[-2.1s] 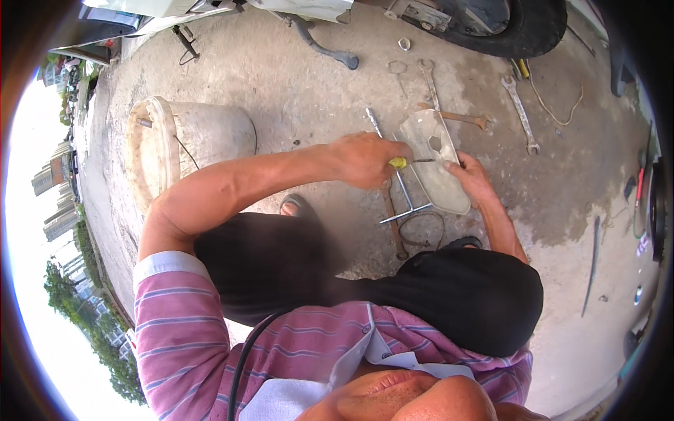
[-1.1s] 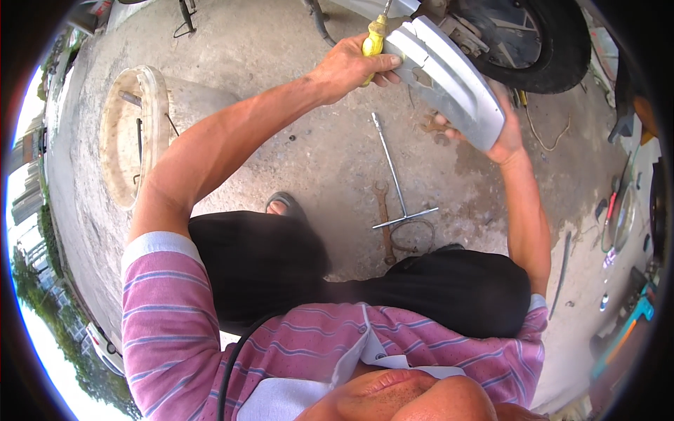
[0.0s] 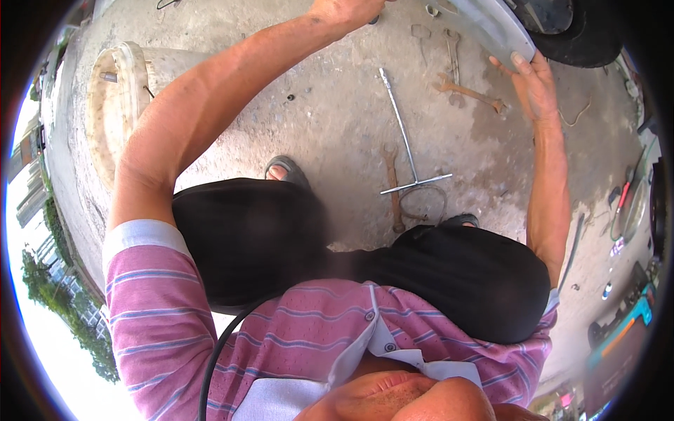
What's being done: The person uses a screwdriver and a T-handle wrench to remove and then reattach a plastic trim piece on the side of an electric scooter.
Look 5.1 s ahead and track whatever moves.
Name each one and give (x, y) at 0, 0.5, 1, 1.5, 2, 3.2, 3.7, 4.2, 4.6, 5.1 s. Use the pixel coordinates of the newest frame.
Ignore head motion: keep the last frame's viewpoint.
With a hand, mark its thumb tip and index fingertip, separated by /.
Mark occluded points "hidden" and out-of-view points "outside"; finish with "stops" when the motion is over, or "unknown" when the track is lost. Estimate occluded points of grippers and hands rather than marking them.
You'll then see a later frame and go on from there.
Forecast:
yellow-handled screwdriver: hidden hidden hidden hidden (474, 40) (446, 68) (401, 59) (394, 54) (396, 81) (405, 96)
silver plastic trim panel: (495, 23) (495, 25) (507, 35) (511, 27) (510, 17) (515, 33) (473, 81) (468, 78) (454, 101) (440, 126)
left hand: outside outside outside outside (434, 32)/outside (407, 70)/(410, 52) (382, 79)/(376, 62) (379, 69)/(373, 50) (385, 91)/(378, 79) (394, 104)/(386, 93)
right hand: (518, 54)/(507, 34) (509, 50)/(494, 29) (512, 45)/(513, 25) (519, 37)/(508, 19) (524, 42)/(517, 26) (543, 76)/(537, 60) (511, 108)/(507, 91) (500, 121)/(499, 95) (476, 143)/(476, 118) (449, 117)/(448, 110)

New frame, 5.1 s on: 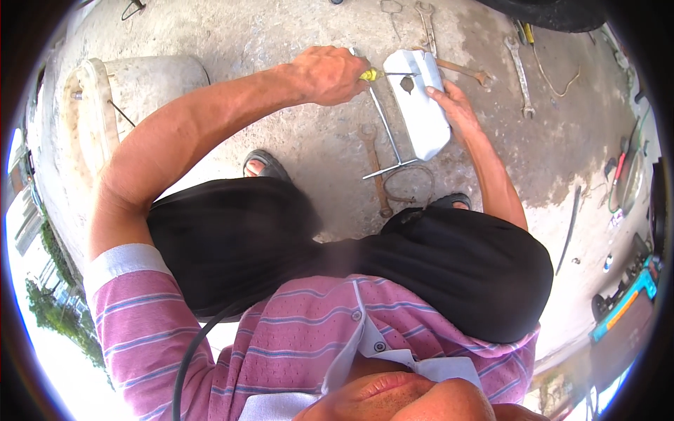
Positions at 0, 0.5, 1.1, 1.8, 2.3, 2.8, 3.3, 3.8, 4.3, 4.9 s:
yellow-handled screwdriver: (376, 74) (380, 87) (380, 98) (387, 101) (359, 120) stops
silver plastic trim panel: (419, 102) (425, 110) (424, 114) (440, 116) (456, 102) (465, 120) (463, 117) (462, 121) (473, 102) (485, 103)
small whitish ring washer: outside outside outside outside outside outside outside outside (471, 71) (479, 90)
left hand: (364, 82)/(356, 72) (362, 97)/(353, 82) (374, 100)/(360, 91) (378, 110)/(367, 102) (408, 54)/(405, 49) (419, 47)/(415, 40) outside outside (459, 70)/(462, 68) (469, 89)/(482, 77)
right hand: (428, 91)/(427, 85) (425, 103)/(421, 94) (421, 111)/(421, 105) (440, 103)/(441, 97) (460, 90)/(458, 80) (470, 110)/(468, 102) (468, 108)/(465, 99) (467, 114)/(465, 104) (480, 92)/(477, 82) (487, 94)/(484, 83)

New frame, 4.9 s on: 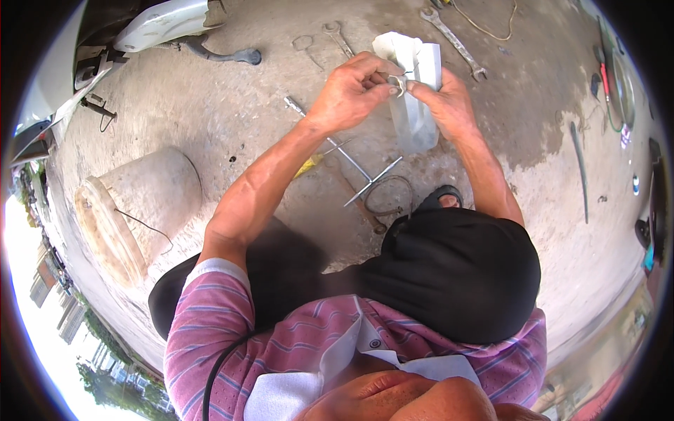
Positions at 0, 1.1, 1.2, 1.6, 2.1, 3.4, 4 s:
silver plastic trim panel: (415, 93) (417, 90) (417, 90) (415, 81) (407, 80) outside outside
small whitish ring washer: (396, 85) (398, 83) (396, 84) (395, 87) (391, 90) (273, 14) outside
left hand: (389, 89)/(397, 71) (388, 81)/(390, 71) (387, 82)/(390, 72) (383, 87)/(389, 76) (380, 89)/(381, 85) (265, 17)/(267, 21) (264, 5)/(268, 10)
right hand: (410, 84)/(408, 72) (411, 91)/(410, 79) (409, 94)/(410, 81) (411, 94)/(414, 74) (407, 100)/(406, 76) (287, 6)/outside outside

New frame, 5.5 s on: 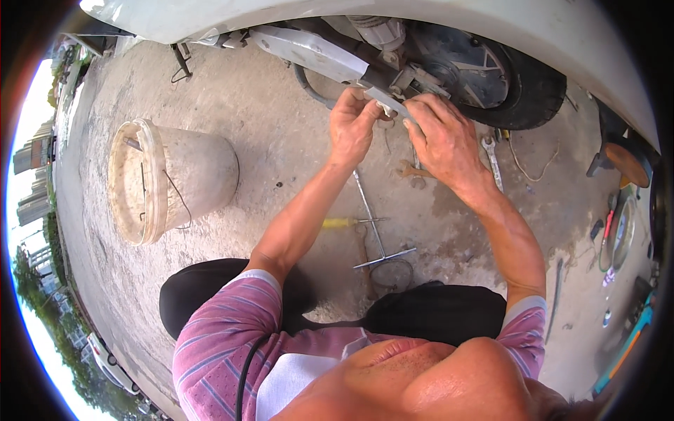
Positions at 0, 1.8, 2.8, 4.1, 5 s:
yellow-handled screwdriver: (352, 221) (352, 221) (352, 221) (353, 221) (352, 156)
silver plastic trim panel: (391, 102) (412, 92) (433, 125) (411, 130) (408, 123)
small whitish ring washer: (386, 108) (396, 95) hidden hidden hidden
left hand: (379, 99)/(377, 97) (391, 92)/(391, 95) (390, 92)/(383, 97) (343, 226)/(344, 211) (355, 167)/(357, 170)
right hand: (412, 123)/(409, 107) (405, 103)/(419, 81) (421, 92)/(412, 58) (405, 101)/(418, 97) (405, 102)/(418, 97)

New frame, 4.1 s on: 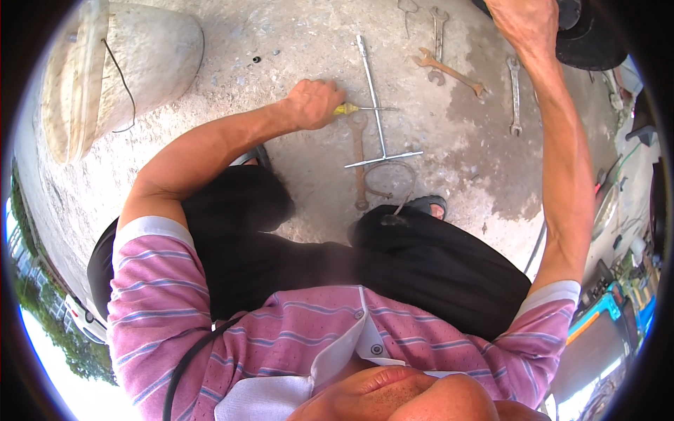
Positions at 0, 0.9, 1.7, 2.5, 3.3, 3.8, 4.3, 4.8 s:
yellow-handled screwdriver: (353, 108) outside outside outside outside (410, 4) outside outside
silver plastic trim panel: (484, 5) outside outside (488, 3) outside outside outside outside
left hand: (336, 115)/(338, 97) (403, 19)/(396, 29) (399, 22)/(400, 31) (415, 21)/(407, 31) (399, 27)/(392, 37) (381, 33)/(388, 32) (395, 26)/(404, 37) outside/(434, 34)
right hand: outside outside outside outside outside (479, 11)/outside outside outside

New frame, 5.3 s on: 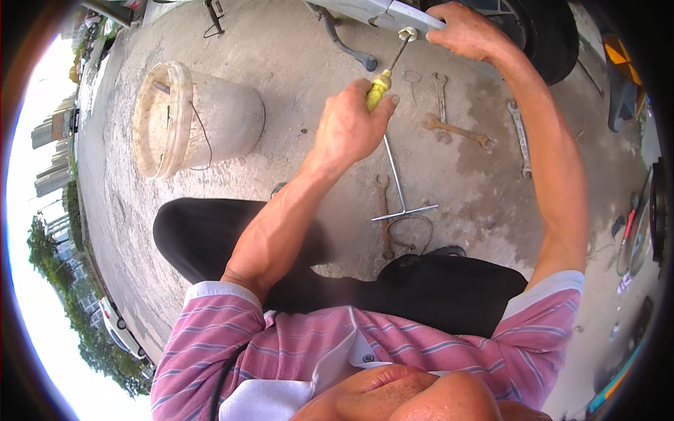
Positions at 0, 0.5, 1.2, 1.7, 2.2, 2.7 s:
yellow-handled screwdriver: (384, 76) (380, 72) (365, 79) (395, 80) (388, 80) (381, 81)
left hand: (389, 101)/(369, 97) (375, 92)/(366, 86) (348, 89)/(365, 87) (376, 86)/(391, 92) (385, 94)/(374, 86) (375, 100)/(371, 90)

